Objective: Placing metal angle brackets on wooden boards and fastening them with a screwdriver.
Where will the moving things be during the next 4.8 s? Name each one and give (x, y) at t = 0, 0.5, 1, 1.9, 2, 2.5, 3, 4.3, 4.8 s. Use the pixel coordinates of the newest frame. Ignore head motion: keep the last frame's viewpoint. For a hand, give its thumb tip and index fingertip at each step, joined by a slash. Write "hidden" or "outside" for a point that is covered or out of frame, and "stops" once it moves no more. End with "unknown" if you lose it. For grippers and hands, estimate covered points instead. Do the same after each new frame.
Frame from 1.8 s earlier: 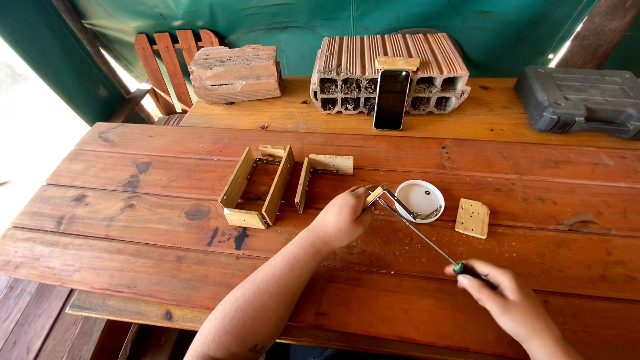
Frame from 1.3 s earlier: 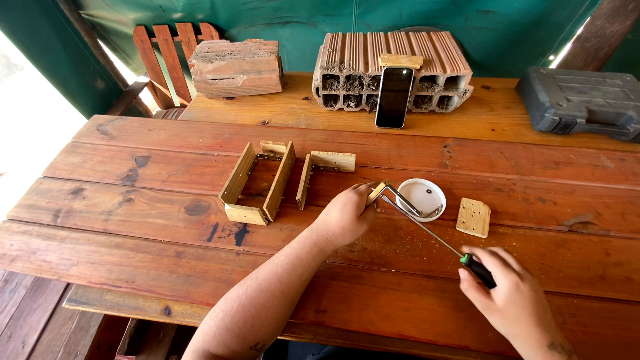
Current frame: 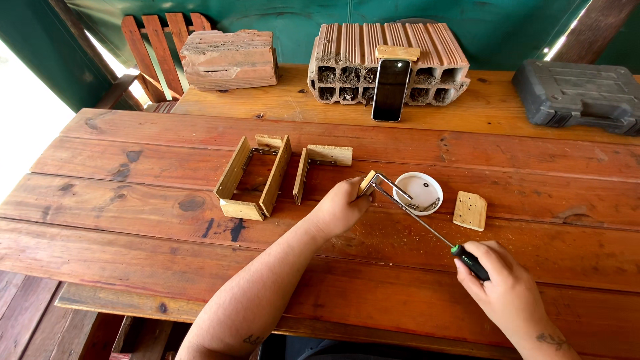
black and green screwdriver: (446, 242) (446, 244) (419, 250) stops
rectangular wooden board: (367, 182) (367, 180) (391, 193) (385, 187) (382, 185) (383, 187) (385, 182) (379, 185) (380, 187)
metal angle bracket: (386, 180) (387, 179) (413, 199) (404, 185) (402, 184) (402, 182) (406, 184) (396, 174) (397, 179)
left hand: (366, 199)/(369, 203) (364, 192)/(375, 180) (386, 208)/(398, 172) (387, 202)/(393, 171) (384, 200)/(386, 165) (389, 199)/(394, 173) (383, 201)/(383, 160) (390, 198)/(401, 188) (387, 199)/(400, 193)
right hand: (460, 262)/(465, 248) (458, 265)/(464, 247) (420, 216)/(408, 213) (393, 185)/(387, 191) (393, 187)/(384, 197) (390, 184)/(382, 189) (397, 181)/(387, 198) (386, 181)/(382, 183) (385, 181)/(380, 186)

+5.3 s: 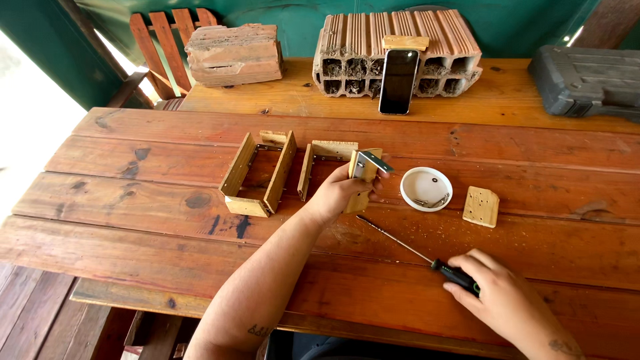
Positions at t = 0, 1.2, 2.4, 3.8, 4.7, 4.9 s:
black and green screwdriver: (426, 259) (452, 238) (446, 235) (441, 248) stops
rectangular wooden board: (362, 181) (369, 172) (367, 171) (375, 178) (373, 175) (345, 155)
metal angle bracket: (369, 157) (388, 174) (387, 172) (393, 170) (394, 175) (385, 156)
left hand: (370, 186)/(388, 160) (362, 187)/(381, 157) (365, 183)/(381, 157) (384, 197)/(388, 161) (375, 200)/(388, 185) (353, 167)/(354, 140)
right hand: (446, 288)/(450, 268) (466, 263)/(478, 239) (465, 261)/(466, 239) (410, 201)/(411, 194) (403, 181)/(400, 178) (401, 164)/(400, 158)

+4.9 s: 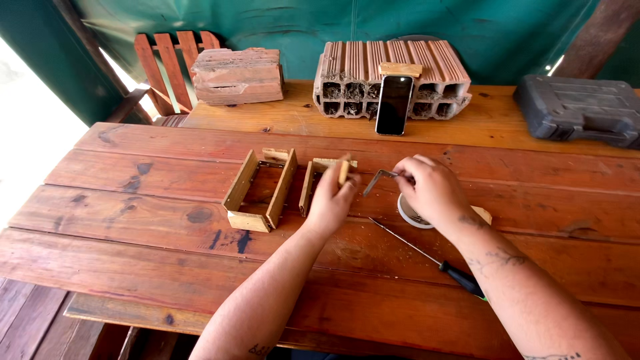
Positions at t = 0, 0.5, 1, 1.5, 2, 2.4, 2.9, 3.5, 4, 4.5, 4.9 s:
rectangular wooden board: (344, 172) (340, 182) (402, 209) (586, 226) (560, 225) (549, 222) (547, 224) (558, 231) stops
metal angle bracket: (382, 173) (366, 182) (375, 184) (388, 188) stops
small square wooden board with holes: (482, 215) (482, 215) (482, 215) (482, 215) (485, 224) (488, 202) (494, 207) (546, 210) stops
L-shaped pair of boards joined by a bracket: (314, 169) (314, 169) (314, 169) (314, 169) (314, 169) (314, 169) (314, 169) (314, 169) (361, 164) (381, 176) (393, 223)
left hand: (352, 183)/(353, 158) (338, 166)/(345, 161) (378, 192)/(382, 174) (468, 248)/(476, 211) (478, 242)/(485, 200) (481, 223)/(480, 176) (482, 226)/(484, 181) (431, 201)/(442, 184) (360, 163)/(371, 160) (332, 168)/(357, 148) (399, 253)/(393, 203)
right hand: (397, 181)/(396, 175) (375, 184)/(376, 183) (378, 262)/(393, 197) (550, 225)/(543, 202) (516, 232)/(521, 211) (498, 227)/(502, 207) (489, 245)/(506, 200) (506, 231)/(509, 211) (394, 167)/(394, 146) (412, 178)/(407, 176) (423, 231)/(420, 212)

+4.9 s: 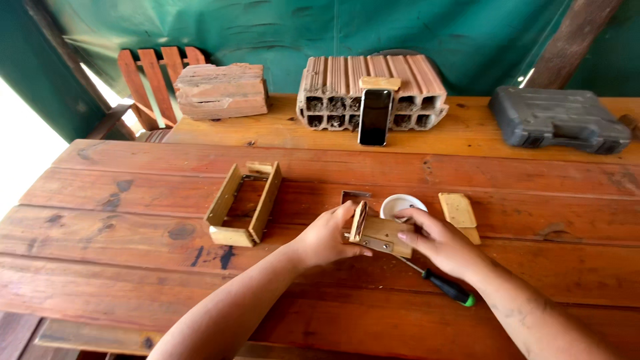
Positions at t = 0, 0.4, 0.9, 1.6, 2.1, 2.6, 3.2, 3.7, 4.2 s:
black and green screwdriver: (418, 269) (418, 273) (458, 225) (409, 209) (405, 213) (389, 215) (393, 205) (392, 206) (403, 206)
L-shaped pair of boards joined by a bracket: (371, 231) (363, 236) (367, 246) stops
left hand: (374, 259)/(367, 210) (366, 261)/(352, 224) (370, 275)/(354, 232) (369, 277)/(353, 237) (370, 277)/(354, 238) (371, 279)/(354, 236) stops
right hand: (397, 236)/(395, 219) (438, 295)/(438, 289) (477, 193)/(476, 177) (427, 177)/(432, 165) (426, 181)/(431, 171) (405, 183)/(401, 176) (435, 157)/(413, 158) (419, 168)/(407, 163) (429, 169)/(424, 164)

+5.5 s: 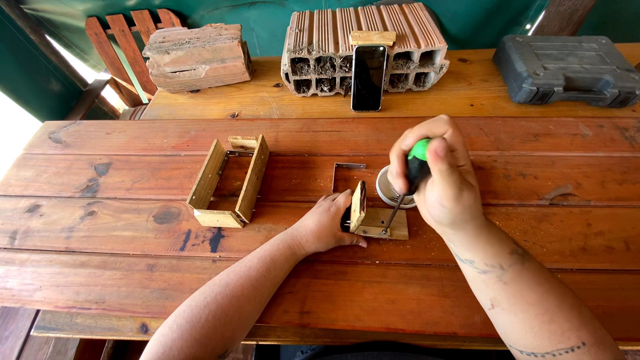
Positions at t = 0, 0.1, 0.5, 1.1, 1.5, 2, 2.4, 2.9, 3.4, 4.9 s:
black and green screwdriver: (403, 194) (401, 194) (421, 201) (420, 191) (421, 197) (415, 194) (412, 180) (412, 187) stops
right hand: (444, 142)/(411, 144) (435, 141)/(401, 147) (502, 156)/(435, 133) (466, 123)/(428, 131) (466, 118)/(424, 128) (469, 114)/(425, 136) (462, 105)/(423, 114) (455, 112)/(414, 129) (460, 116)/(417, 130) (465, 116)/(438, 118)

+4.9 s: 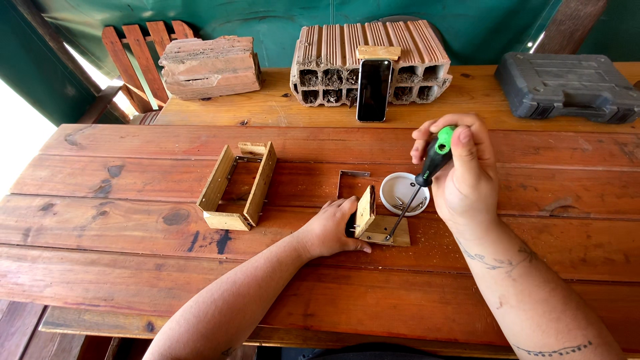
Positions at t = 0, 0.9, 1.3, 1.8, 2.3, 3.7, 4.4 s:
black and green screwdriver: (418, 187) (389, 306) (389, 306) (389, 306) (389, 306) (406, 233) (409, 232)
L-shaped pair of boards joined by a bracket: (374, 226) (342, 197) (367, 214) (370, 213) (355, 192) (322, 185) (332, 189)
left hand: (371, 256)/(358, 214) (351, 206)/(337, 190) (366, 219)/(362, 215) (366, 217)/(362, 216) (347, 214)/(337, 192) (320, 183)/(315, 183) (324, 187)/(326, 185)
right hand: (467, 127)/(441, 129) (422, 223)/(424, 219) (390, 205)/(378, 219) (381, 205)/(387, 207) (383, 242)/(385, 237) (433, 246)/(414, 224) (420, 248)/(424, 220)

